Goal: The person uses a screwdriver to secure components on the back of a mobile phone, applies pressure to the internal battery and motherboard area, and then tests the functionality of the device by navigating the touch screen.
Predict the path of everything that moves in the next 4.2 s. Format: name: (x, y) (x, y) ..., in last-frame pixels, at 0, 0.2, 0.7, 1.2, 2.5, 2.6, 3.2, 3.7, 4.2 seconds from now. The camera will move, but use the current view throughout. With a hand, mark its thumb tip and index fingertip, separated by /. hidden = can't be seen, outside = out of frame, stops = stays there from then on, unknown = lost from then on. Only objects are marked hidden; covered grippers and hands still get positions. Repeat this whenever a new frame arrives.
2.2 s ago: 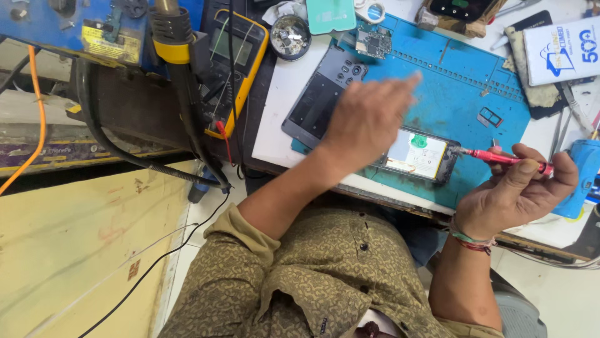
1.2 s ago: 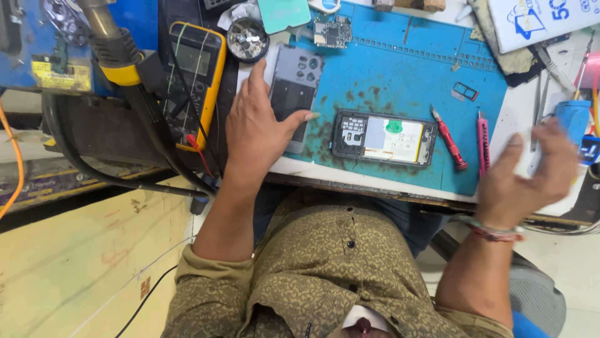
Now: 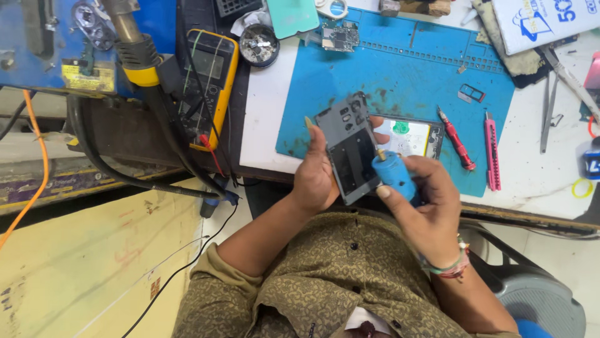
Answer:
grey phone back cover: (351, 148) (351, 151) (356, 151) (356, 151) (366, 159) (366, 159) (367, 160) (372, 168) (365, 160)
blue rotary glue remover tool: (397, 178) (380, 185) (370, 192) (376, 189) (376, 189) (375, 189) (378, 187) (403, 187) (383, 195)
left hand: (308, 127)/(365, 112) (312, 132)/(369, 120) (316, 132)/(372, 123) (317, 133)/(374, 127) (335, 134)/(389, 140) (333, 135)/(384, 137) (342, 134)/(391, 154) (347, 145)/(395, 142) (334, 140)/(382, 133)
right hand: (383, 190)/(402, 164) (372, 192)/(391, 170) (367, 202)/(386, 177) (373, 197)/(391, 176) (376, 197)/(386, 173) (375, 199)/(385, 174) (379, 195)/(389, 170) (405, 195)/(421, 170) (379, 207)/(398, 183)

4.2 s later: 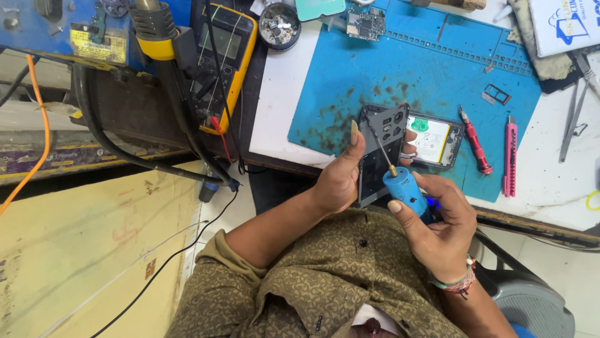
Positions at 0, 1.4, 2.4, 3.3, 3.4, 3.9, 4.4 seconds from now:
grey phone back cover: (381, 155) (372, 162) (365, 179) (368, 181) (366, 181) stops
left hand: (353, 131)/(402, 127) (352, 123)/(402, 134) (353, 127)/(398, 135) (357, 132)/(398, 139) (358, 129)/(402, 143) (350, 131)/(397, 142) (351, 130)/(396, 139)
right hand: (392, 204)/(414, 181) (403, 202)/(428, 178) (404, 211)/(421, 187) (400, 210)/(419, 187) (401, 213)/(419, 190) (401, 211)/(415, 188) (397, 211)/(413, 190)

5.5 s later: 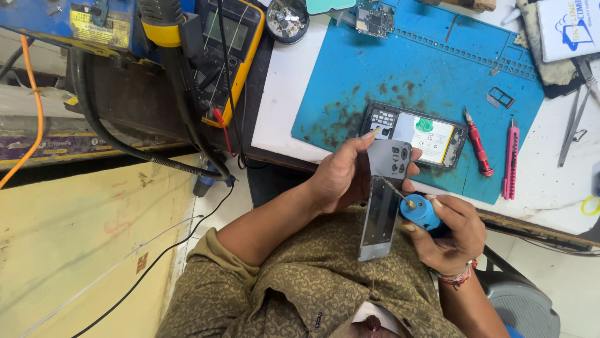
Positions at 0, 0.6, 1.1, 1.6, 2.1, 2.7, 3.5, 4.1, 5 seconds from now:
grey phone back cover: (382, 197) (367, 186) (367, 182) (367, 184) (369, 182) (369, 183) (403, 100) (407, 102) (407, 102)
blue rotary glue remover tool: (421, 211) (484, 235) (407, 211) (411, 212) (411, 211) (408, 215) (447, 193) (369, 167) (395, 184)
pink utility knife: (511, 161) (511, 161) (511, 161) (511, 161) (511, 161) (511, 161) (511, 161) (511, 161) (448, 176)
left hand: (371, 132)/(417, 151) (359, 126)/(409, 144) (354, 126)/(406, 140) (354, 127)/(398, 131) (354, 126)/(407, 154) (352, 128)/(406, 154) (406, 138)/(352, 69) (383, 171)/(379, 121) (406, 202)/(411, 161)
right hand: (408, 221)/(435, 203) (460, 242)/(487, 222) (399, 223)/(413, 199) (404, 224)/(418, 201) (403, 222)/(418, 199) (401, 227)/(413, 203) (437, 198)/(463, 175) (501, 168)/(515, 155) (449, 188)/(451, 166)

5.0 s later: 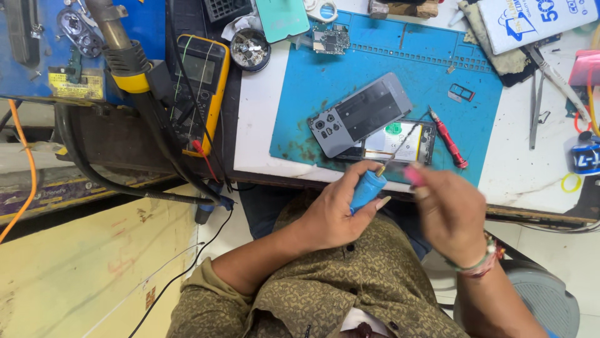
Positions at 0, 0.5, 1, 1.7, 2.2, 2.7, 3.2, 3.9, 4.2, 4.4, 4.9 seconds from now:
blue rotary glue remover tool: (367, 191) (373, 194) (371, 193) (373, 198) (377, 198) (374, 195) (373, 196) (370, 197) (371, 190) (360, 200) (371, 196)
pink utility knife: (413, 176) (440, 148) (483, 136) (481, 122) (467, 137) (449, 141) (430, 154) (454, 157) (402, 178) (459, 132) (511, 127)
left hand: (380, 205)/(377, 166) (386, 207)/(384, 172) (380, 209)/(380, 173) (383, 214)/(384, 180) (387, 215)/(389, 183) (384, 209)/(385, 174) (383, 209)/(383, 174) (380, 208)/(382, 174) (384, 201)/(385, 167) (374, 207)/(373, 176) (383, 207)/(385, 174)
right hand: (417, 187)/(415, 166) (451, 165)/(446, 143) (474, 161)/(463, 157) (490, 152)/(481, 135) (485, 156)/(478, 155) (472, 153)/(467, 148) (471, 163)/(460, 160) (459, 167)/(450, 156) (443, 182)/(436, 176) (470, 145)/(471, 137) (503, 140)/(512, 121)

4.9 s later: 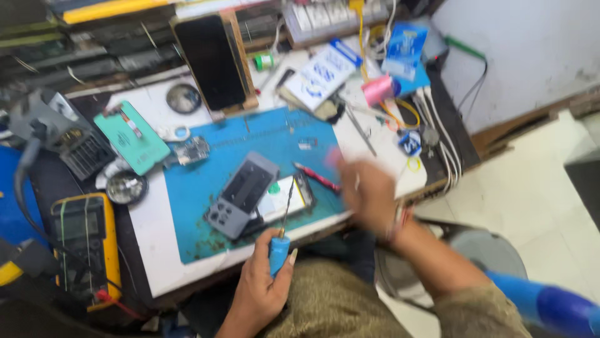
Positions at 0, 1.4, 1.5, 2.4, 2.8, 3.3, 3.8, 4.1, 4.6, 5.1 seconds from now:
grey phone back cover: (243, 194) (243, 194) (243, 194) (243, 194) (243, 194) (243, 194) (243, 194) (251, 187) (241, 179) (230, 210)
blue rotary glue remover tool: (277, 255) (284, 266) (284, 263) (310, 301) (309, 335) (264, 269) (297, 214) (336, 192) (329, 206) (310, 222)
left hand: (292, 258)/(278, 232) (300, 270)/(289, 244) (302, 268)/(289, 241) (320, 319)/(323, 284) outside/(323, 317) (274, 277)/(273, 249) (296, 241)/(263, 203) (251, 186)/(226, 161) (243, 182)/(235, 179) (227, 205)/(235, 197)
right hand: (333, 168)/(328, 155) (406, 240)/(403, 202) (402, 243)/(398, 204) (371, 296)/(374, 289) (374, 327)/(389, 318) (449, 178)/(444, 163) (303, 240)/(298, 210) (332, 197)/(328, 185) (325, 215)/(326, 192) (306, 230)/(307, 207)

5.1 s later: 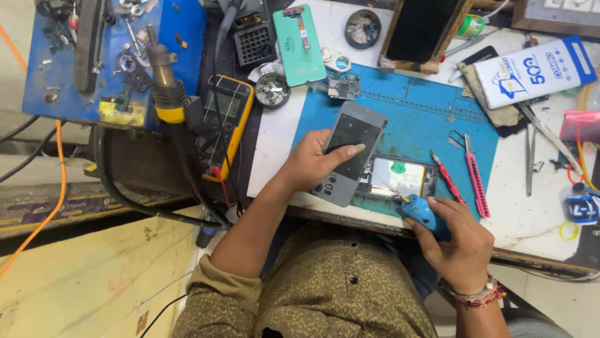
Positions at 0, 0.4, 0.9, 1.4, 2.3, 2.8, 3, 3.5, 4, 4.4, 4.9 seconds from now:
grey phone back cover: (349, 153) (348, 153) (348, 159) (346, 164) (345, 164) (348, 159) (360, 171) (371, 176) (372, 180) (374, 184) (363, 172)
blue rotary glue remover tool: (424, 214) (424, 215) (443, 197) (439, 194) (438, 196) (435, 198) (430, 192) (410, 201) (402, 205) (399, 208) (406, 214)
left hand: (356, 149)/(365, 145) (355, 151)/(363, 147) (355, 159)/(363, 152) (353, 165)/(363, 156) (353, 164)/(364, 155) (355, 159)/(364, 149) (365, 171)/(373, 151) (375, 178)/(384, 151) (374, 182)/(384, 151) (373, 185)/(385, 162) (330, 143)/(382, 140)
right hand: (412, 218)/(432, 199) (414, 220)/(434, 203) (430, 200)/(455, 186) (427, 198)/(452, 184) (423, 200)/(447, 184) (421, 202)/(446, 186) (415, 195)/(442, 185) (395, 204)/(422, 187) (389, 209)/(414, 191) (387, 213)/(411, 193) (396, 222)/(415, 202)

